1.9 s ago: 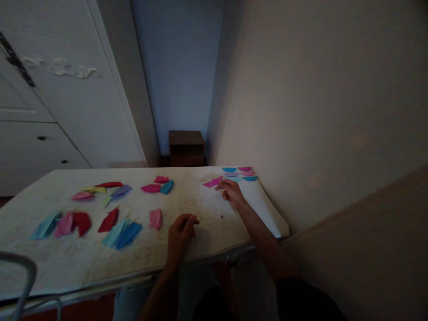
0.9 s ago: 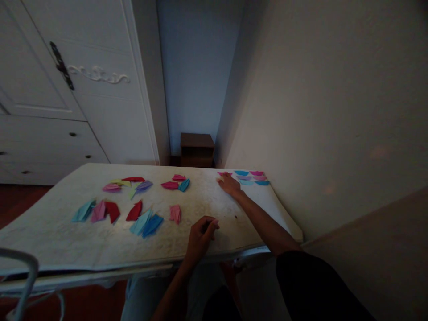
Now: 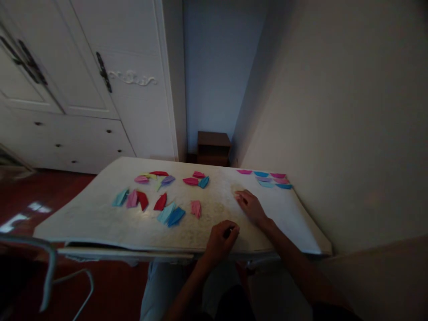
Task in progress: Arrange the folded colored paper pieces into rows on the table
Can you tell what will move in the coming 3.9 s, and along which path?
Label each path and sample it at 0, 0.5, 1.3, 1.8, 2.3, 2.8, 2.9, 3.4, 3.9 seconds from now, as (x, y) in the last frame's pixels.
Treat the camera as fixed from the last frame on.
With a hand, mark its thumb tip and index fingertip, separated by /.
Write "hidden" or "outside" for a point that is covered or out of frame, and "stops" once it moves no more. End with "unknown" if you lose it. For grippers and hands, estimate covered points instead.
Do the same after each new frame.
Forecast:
red paper boat: (142, 200) (142, 200) (142, 200) (149, 204) (144, 200) (185, 189) (200, 184) (250, 177) (246, 176)
left hand: (238, 228)/(239, 233) (159, 205)/(163, 206) (141, 215)/(148, 209) (144, 214)/(142, 213) (142, 213)/(142, 213) (175, 196)/(176, 193) (191, 191)/(190, 188) (243, 174)/(243, 175) (240, 175)/(240, 175)
right hand: (237, 197)/(233, 194) (253, 209)/(254, 216) (245, 212)/(251, 220) stops

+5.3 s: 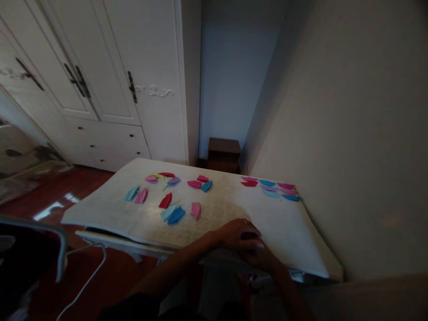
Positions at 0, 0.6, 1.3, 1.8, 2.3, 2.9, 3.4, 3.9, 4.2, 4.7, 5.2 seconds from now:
light green paper boat: (167, 185) (167, 185) (167, 185) (167, 185) (167, 185) (167, 185) (167, 185) (156, 187) (164, 182) (240, 193) (257, 197)
left hand: (262, 250)/(263, 241) (230, 236)/(236, 240) (203, 230)/(206, 235) (198, 228)/(201, 234) (199, 225)/(201, 230) (201, 223)/(203, 228) (202, 228)/(206, 231) (203, 230)/(207, 231) (203, 228)/(207, 231) (206, 228)/(208, 231) (209, 228)/(209, 229)

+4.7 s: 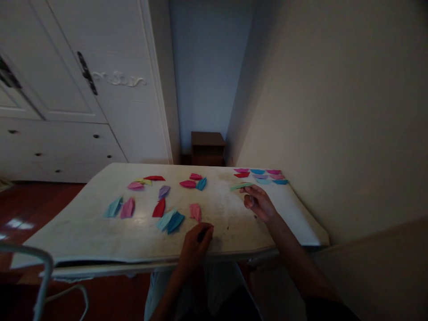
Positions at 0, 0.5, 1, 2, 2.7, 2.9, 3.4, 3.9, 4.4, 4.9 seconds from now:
light green paper boat: (240, 186) (256, 188) (242, 181) stops
blue paper boat: (175, 222) (175, 222) (175, 222) (175, 222) (175, 222) (175, 222) (175, 222) (166, 222) (171, 227) (173, 225)
left hand: (213, 229)/(214, 231) (214, 229)/(214, 228) (214, 228)/(215, 228) (218, 228)/(218, 226) (218, 228)/(218, 228) (216, 230)/(217, 229) (178, 227)/(179, 222) (163, 230)/(159, 221) (157, 234)/(160, 234) (162, 232)/(164, 228)
right hand: (246, 188)/(244, 189) (264, 188)/(256, 186) (247, 180)/(244, 180) (241, 193)/(242, 181) (233, 202)/(232, 203) (233, 204)/(231, 202) (234, 206)/(229, 203) (235, 209)/(231, 205) (235, 213)/(232, 209) (236, 213)/(232, 210)

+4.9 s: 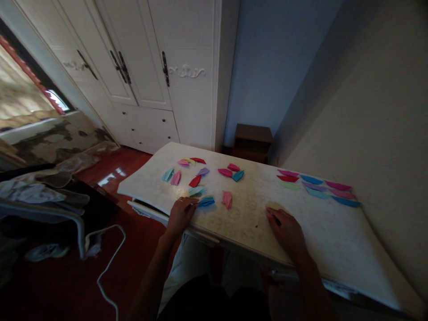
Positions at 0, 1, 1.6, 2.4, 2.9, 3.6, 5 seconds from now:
blue paper boat: (206, 202) (263, 219) (288, 210) (352, 230) (357, 225) (364, 232) (363, 232)
left hand: (197, 204)/(199, 202) (255, 210)/(252, 210) (287, 200)/(279, 200) (343, 218)/(343, 219) (354, 217)/(350, 211) (365, 239)/(361, 229) (332, 242)/(337, 242)
right hand: (269, 214)/(265, 210) (271, 225)/(263, 222) (293, 219)/(281, 221) (300, 231)/(296, 240) (304, 232)/(301, 245) (303, 237)/(300, 248) (361, 262)/(353, 268)

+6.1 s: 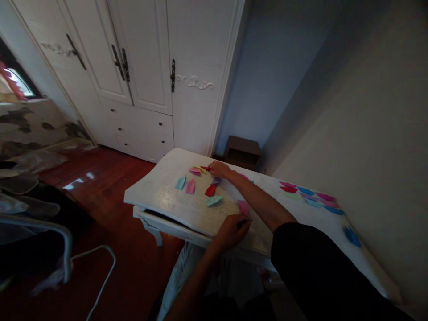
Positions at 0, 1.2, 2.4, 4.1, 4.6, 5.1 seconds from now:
red paper boat: hidden (306, 196) (325, 210) stops
yellow paper boat: (202, 170) (202, 170) (202, 170) (203, 170) (229, 164) (299, 194)
left hand: (249, 224)/(254, 223) (250, 220)/(251, 219) (253, 221)/(249, 218) (206, 170)/(204, 170) (230, 152)/(226, 157) (292, 186)/(285, 185)

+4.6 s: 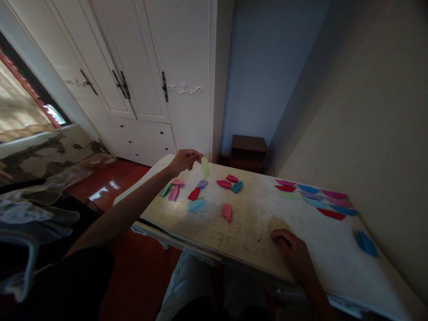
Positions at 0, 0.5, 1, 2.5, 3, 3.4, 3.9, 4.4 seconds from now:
yellow paper boat: (205, 167) (279, 196) (307, 204) (306, 204) (300, 204) stops
left hand: (203, 155)/(202, 161) (268, 186)/(264, 186) (296, 204)/(293, 203) (304, 205)/(302, 205) (288, 213)/(287, 213) (247, 255)/(246, 257) (246, 250)/(239, 254) (243, 244)/(237, 250)
right hand: (279, 238)/(271, 238) (280, 240)/(271, 238) (281, 241)/(272, 238) (283, 242)/(274, 239) (285, 243)/(275, 240) (281, 238)/(272, 235) (237, 217)/(224, 205) (225, 213)/(222, 210)

